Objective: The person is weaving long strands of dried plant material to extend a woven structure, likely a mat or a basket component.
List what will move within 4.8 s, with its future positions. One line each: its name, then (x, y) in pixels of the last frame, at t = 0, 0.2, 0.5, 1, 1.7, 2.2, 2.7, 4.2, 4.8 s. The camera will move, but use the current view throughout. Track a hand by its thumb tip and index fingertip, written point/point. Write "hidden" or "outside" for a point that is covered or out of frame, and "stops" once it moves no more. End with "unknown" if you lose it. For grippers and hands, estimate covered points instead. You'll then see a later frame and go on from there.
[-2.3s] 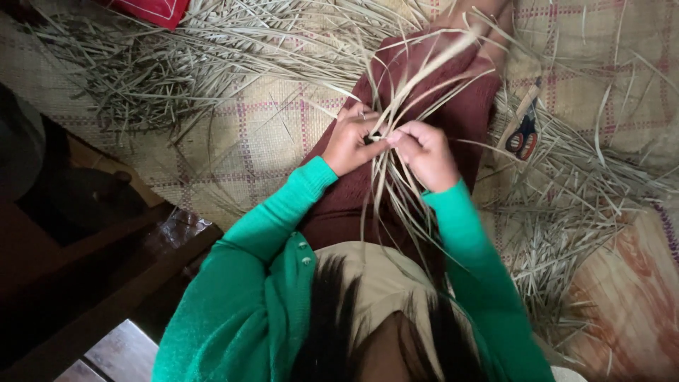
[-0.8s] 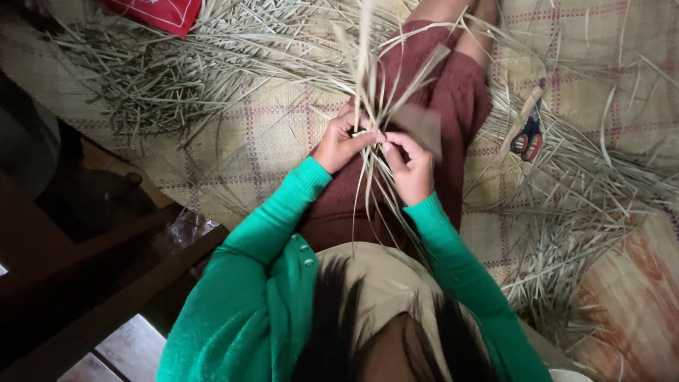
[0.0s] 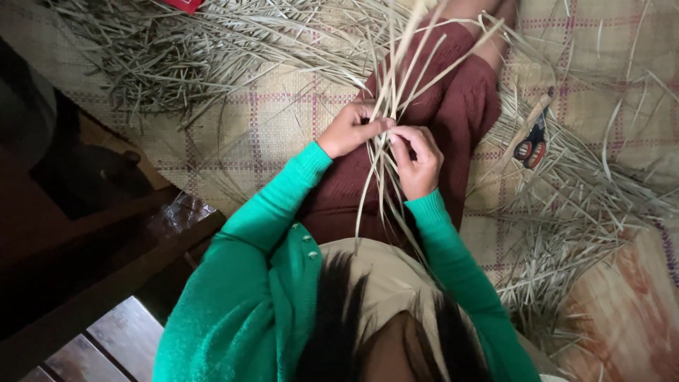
left hand: (390, 128)/(379, 138) (387, 141)/(384, 133) (376, 127)/(376, 123) (376, 120)/(386, 99) (376, 122)/(376, 117) (380, 127)/(375, 115) (377, 129)/(370, 119) (379, 121)/(354, 104) (372, 123)/(365, 110)
right hand: (391, 133)/(391, 130) (389, 132)/(394, 130) (386, 128)/(379, 126) (384, 130)/(383, 128) (388, 123)/(391, 108) (379, 135)/(375, 135) (388, 116)/(381, 112) (490, 57)/(491, 58) (482, 34)/(483, 29)

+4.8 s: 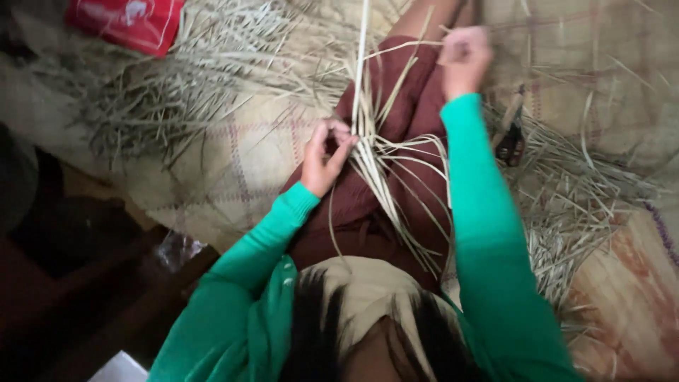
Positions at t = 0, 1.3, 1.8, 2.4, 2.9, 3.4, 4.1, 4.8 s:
single dried plant strip: (408, 44) (398, 137) (396, 136) (409, 137) hidden hidden hidden hidden
left hand: (354, 142)/(346, 131) (351, 145)/(350, 140) (351, 145)/(350, 141) (352, 146)/(353, 144) (347, 145)/(353, 145) (358, 153)/(354, 150) (351, 146)/(352, 150) (366, 152)/(357, 150)
right hand: (450, 48)/(449, 43) (376, 140)/(373, 135) (373, 149)/(366, 140) (360, 140)/(369, 144) (355, 155)/(350, 151) (362, 141)/(367, 141) (362, 147)/(360, 146) (366, 138)/(365, 131)

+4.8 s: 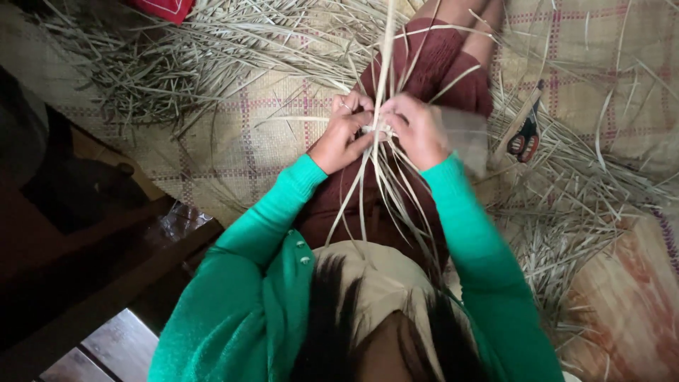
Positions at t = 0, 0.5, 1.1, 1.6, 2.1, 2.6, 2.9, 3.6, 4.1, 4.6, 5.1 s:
woven bundle of dried plant strips: (380, 128) (384, 129) (380, 133) (387, 126) (381, 130) (384, 125) (379, 126) (381, 123) (380, 120) (377, 118) (376, 115)
left hand: (384, 134)/(375, 131) (380, 129)/(379, 134) (378, 131)/(380, 133) (385, 135)/(378, 135) (386, 130)/(374, 134) (390, 130)/(379, 130) (379, 118)/(374, 128) (388, 120)/(371, 124) (384, 115)/(367, 122) (379, 113)/(374, 114) (379, 112)/(374, 115)
right hand: (385, 119)/(384, 112) (391, 117)/(396, 116) (384, 152)/(376, 144) (389, 110)/(387, 118) (397, 102)/(402, 89) (385, 111)/(384, 114) (379, 148)/(376, 147) (395, 129)/(404, 122) (394, 120)/(397, 114) (387, 119)/(390, 115) (396, 112)/(394, 115)

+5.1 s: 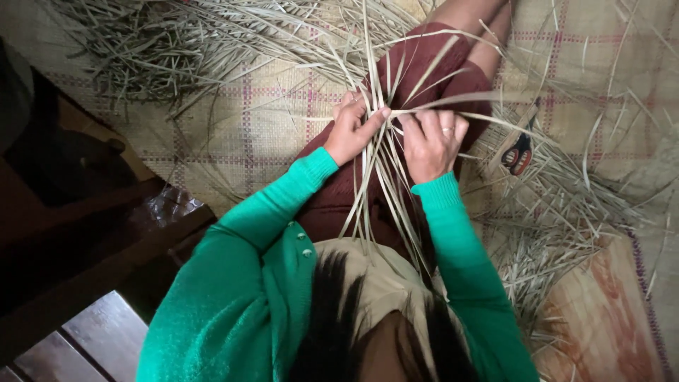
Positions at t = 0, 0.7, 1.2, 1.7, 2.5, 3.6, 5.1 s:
left hand: (386, 113)/(380, 116) (387, 115)/(385, 116) (393, 126)/(381, 124) (394, 135)/(400, 123) (376, 108)/(358, 67) (392, 115)/(391, 111) (375, 54)/(381, 63)
right hand: (405, 115)/(403, 118) (389, 134)/(394, 122) (401, 134)/(398, 124) (400, 134)/(399, 129) (380, 136)/(401, 115) (399, 119)/(400, 117) (389, 125)/(396, 121)

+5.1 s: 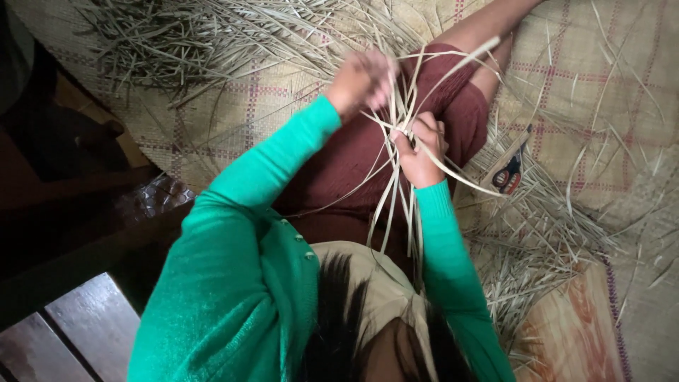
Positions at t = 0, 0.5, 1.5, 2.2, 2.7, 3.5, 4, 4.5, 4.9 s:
left hand: (390, 66)/(395, 75) (391, 126)/(396, 122) (395, 125)/(399, 124) (402, 128)/(403, 124) (395, 110)/(402, 114) (405, 122)/(406, 118) (403, 133)/(413, 126) (408, 142)/(415, 124) (414, 140)/(427, 112)
right hand: (396, 136)/(403, 133) (393, 143)/(405, 126) (411, 134)/(415, 128) (410, 130)/(412, 125) (410, 128)/(411, 123) (415, 123)/(416, 124) (409, 121)/(416, 128) (419, 107)/(424, 118) (380, 171)/(417, 142)

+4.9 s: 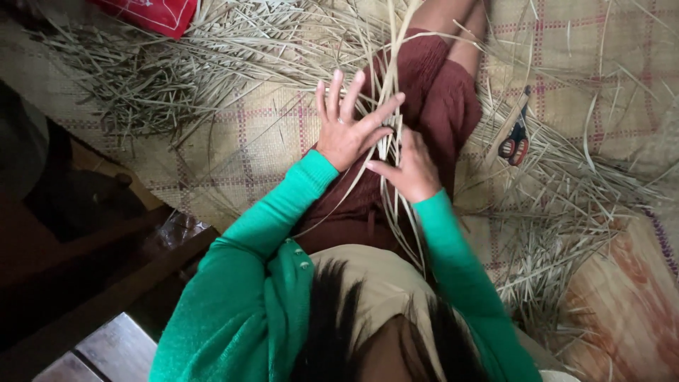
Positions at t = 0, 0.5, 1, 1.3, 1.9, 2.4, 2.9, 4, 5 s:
woven bundle of dried plant strips: (390, 125) (383, 127) (382, 128) (386, 113) (400, 102) (439, 82) (379, 122) (381, 119) (400, 120)
left hand: (396, 127)/(398, 97) (393, 128)/(396, 101) (380, 129)/(388, 121) (387, 100)/(395, 90) (370, 130)/(418, 59) (396, 56)/(401, 42) (348, 75)/(362, 41) (381, 132)/(381, 113) (398, 131)/(406, 114)
right hand: (371, 165)/(403, 128) (357, 166)/(389, 130) (359, 164)/(390, 126) (355, 139)/(399, 106) (404, 137)/(398, 119) (500, 135)/(487, 101) (401, 183)/(391, 147) (388, 187)/(374, 161) (409, 145)/(416, 147)

